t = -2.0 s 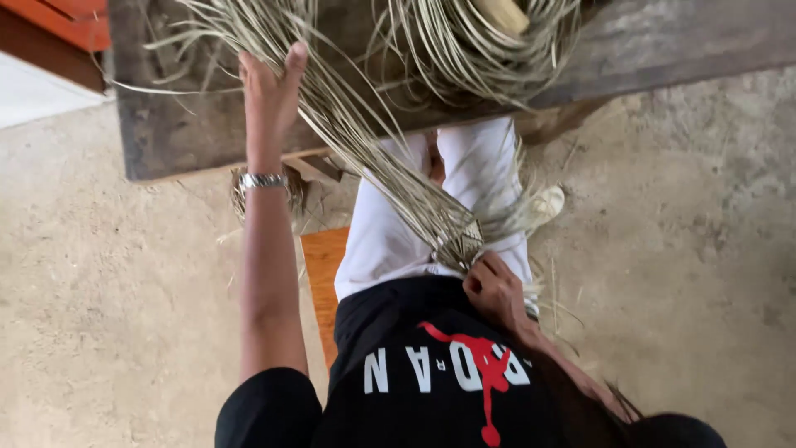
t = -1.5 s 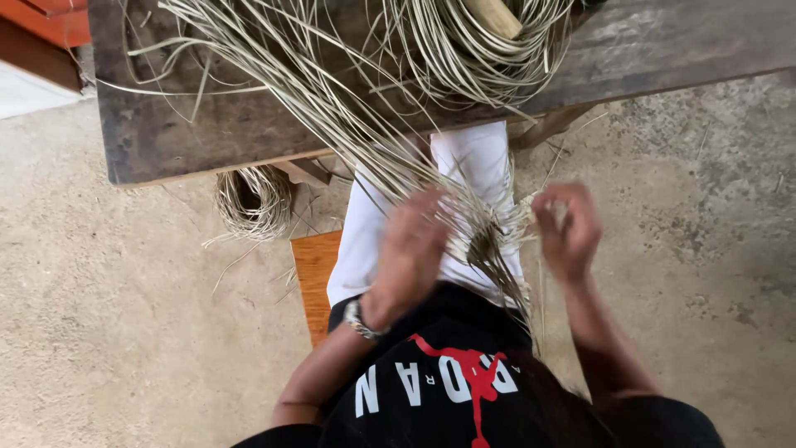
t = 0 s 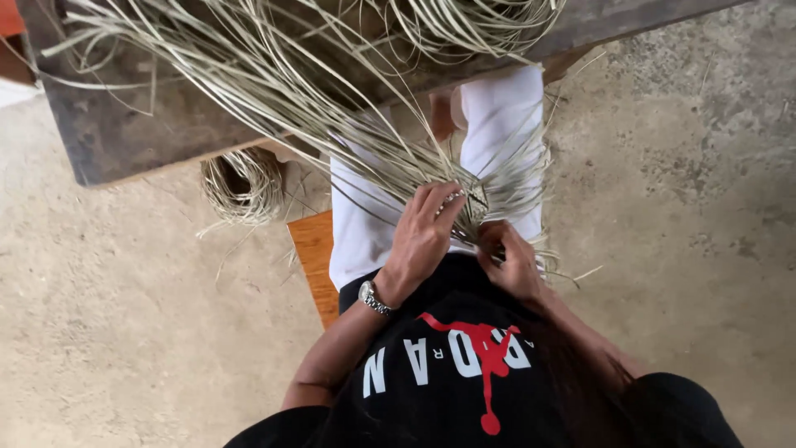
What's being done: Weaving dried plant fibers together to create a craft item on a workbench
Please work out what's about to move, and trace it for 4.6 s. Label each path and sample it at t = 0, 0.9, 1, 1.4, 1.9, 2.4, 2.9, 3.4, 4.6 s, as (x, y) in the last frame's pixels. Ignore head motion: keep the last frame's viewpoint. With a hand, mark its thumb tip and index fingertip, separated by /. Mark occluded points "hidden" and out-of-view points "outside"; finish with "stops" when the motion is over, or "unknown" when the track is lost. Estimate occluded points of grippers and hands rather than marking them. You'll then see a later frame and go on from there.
partly woven fiber piece with long loose ends: (404, 172) (412, 173) (407, 176) (405, 178) (429, 180) (433, 178) (389, 172) stops
long dried fiber strip: hidden hidden hidden hidden hidden hidden hidden (506, 36) (530, 90)
left hand: (449, 212)/(465, 202) (442, 212)/(443, 227) (438, 212)/(440, 224) (450, 209)/(450, 225) (476, 227)/(468, 233) (459, 212)/(448, 199) (494, 163)/(491, 153) (494, 92)/(508, 63) (494, 146)/(505, 85)
right hand: (474, 243)/(482, 233) (482, 243)/(476, 215) (488, 240)/(476, 215) (542, 277)/(533, 255) (573, 265)/(574, 219) (593, 99)/(591, 96) (509, 18)/(509, 13) (503, 2)/(501, 15) (500, 126)/(503, 129)

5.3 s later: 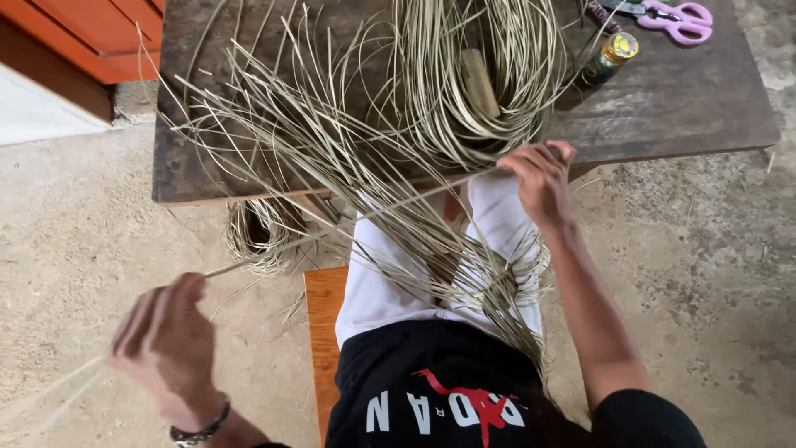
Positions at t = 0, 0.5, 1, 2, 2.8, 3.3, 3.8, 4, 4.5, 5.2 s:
flat wooden scraper: (479, 82) (479, 82) (471, 69) outside (655, 245) (609, 294) (559, 256) (590, 238) (458, 294) (455, 284)
long dried fiber strip: (354, 220) (369, 245) (385, 272) (287, 236) (512, 300) (450, 294) (473, 281) (442, 262) (451, 208) (452, 208)
left hand: (190, 271)/(200, 275) (49, 419)/(35, 377) (313, 286)/(322, 286) (298, 287)/(318, 288) (310, 271)/(316, 275) (437, 284)/(437, 290) (428, 297)/(432, 299) (422, 281)/(430, 288) (442, 230)/(454, 226) (441, 230)/(454, 224)
right hand: (511, 159)/(501, 161) (514, 140)/(507, 133) (464, 90)/(477, 87) (682, 120)/(684, 123) unknown

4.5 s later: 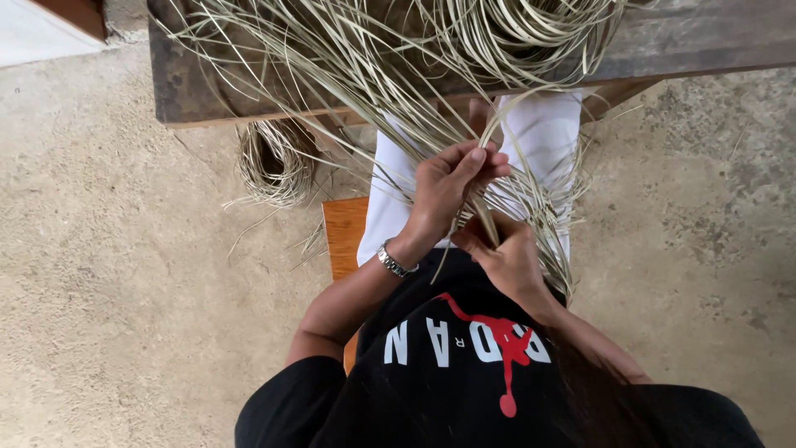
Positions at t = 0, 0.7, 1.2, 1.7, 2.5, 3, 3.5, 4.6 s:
flat wooden scraper: (486, 224) (483, 214) (532, 192) (527, 200) (477, 209) (619, 81) (505, 174) (489, 179)
long dried fiber strip: (493, 124) (493, 125) (492, 180) (490, 200) (461, 220) (462, 209) (478, 180) (470, 195)
left hand: (482, 150)/(493, 147) (481, 150)/(494, 144) (482, 193)/(486, 186) (479, 204)/(493, 207) (461, 238)/(451, 252) (317, 293)/(323, 306) (453, 207)/(479, 169) (487, 217)/(472, 183)
right hand: (453, 232)/(468, 240) (461, 238)/(467, 249) (499, 195)/(502, 201) (498, 190)/(498, 190) (453, 200)/(464, 201) (604, 81)/(598, 109) (492, 161)/(505, 177) (482, 168)/(491, 173)

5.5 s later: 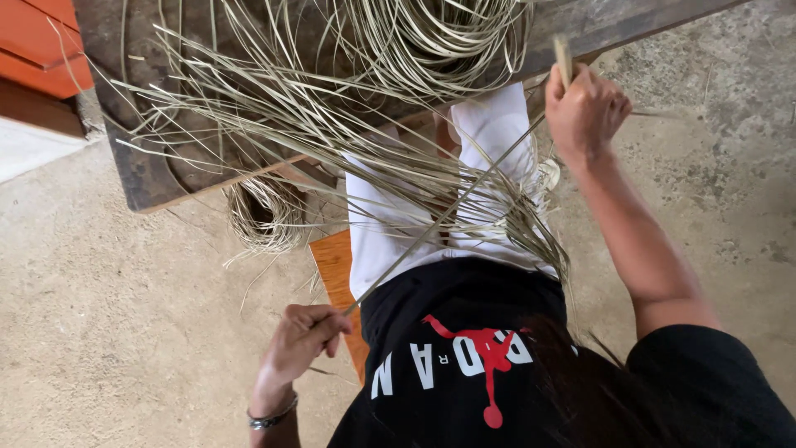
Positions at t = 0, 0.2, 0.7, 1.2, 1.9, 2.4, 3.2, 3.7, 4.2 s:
flat wooden scraper: (563, 62) (614, 30) (476, 331) (482, 257) (631, 87) (754, 64) (554, 100) hidden hidden
long dried fiber strip: (448, 212) (452, 211) (426, 264) (434, 262) (440, 258) (407, 268) (468, 226) (362, 254) (410, 196)
left hand: (347, 320)/(354, 336) (330, 332)/(338, 348) (399, 293)/(408, 310) (422, 296)/(429, 319) (372, 331)/(373, 354) (364, 318)/(371, 336) (414, 298)/(420, 310) (247, 374)/(267, 389) (380, 244)/(397, 260)
right hand: (559, 66)/(565, 94) (609, 30)/(607, 55) (443, 306)/(415, 308) (453, 229)/(444, 232) (619, 68)/(615, 73) (733, 52)/(718, 65) (536, 95)/(545, 120) outside unknown

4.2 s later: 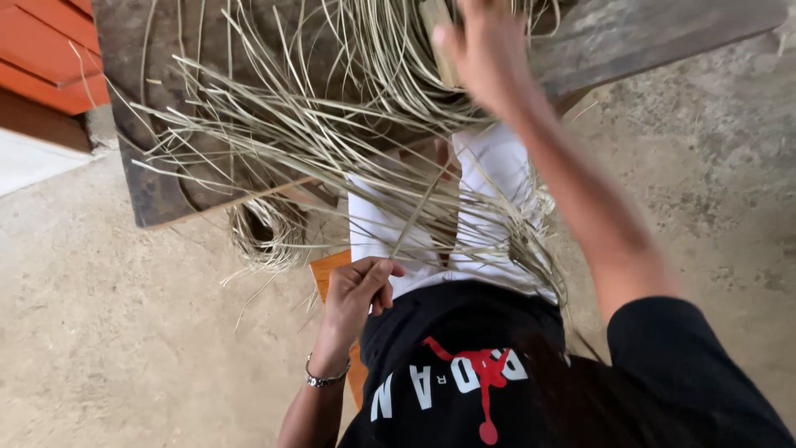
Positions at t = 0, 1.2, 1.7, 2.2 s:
long dried fiber strip: (417, 214) (415, 278) (441, 240) (463, 254)
left hand: (386, 260)/(402, 276) (430, 296)/(432, 287) (428, 287)/(441, 291) (418, 313)/(425, 321)

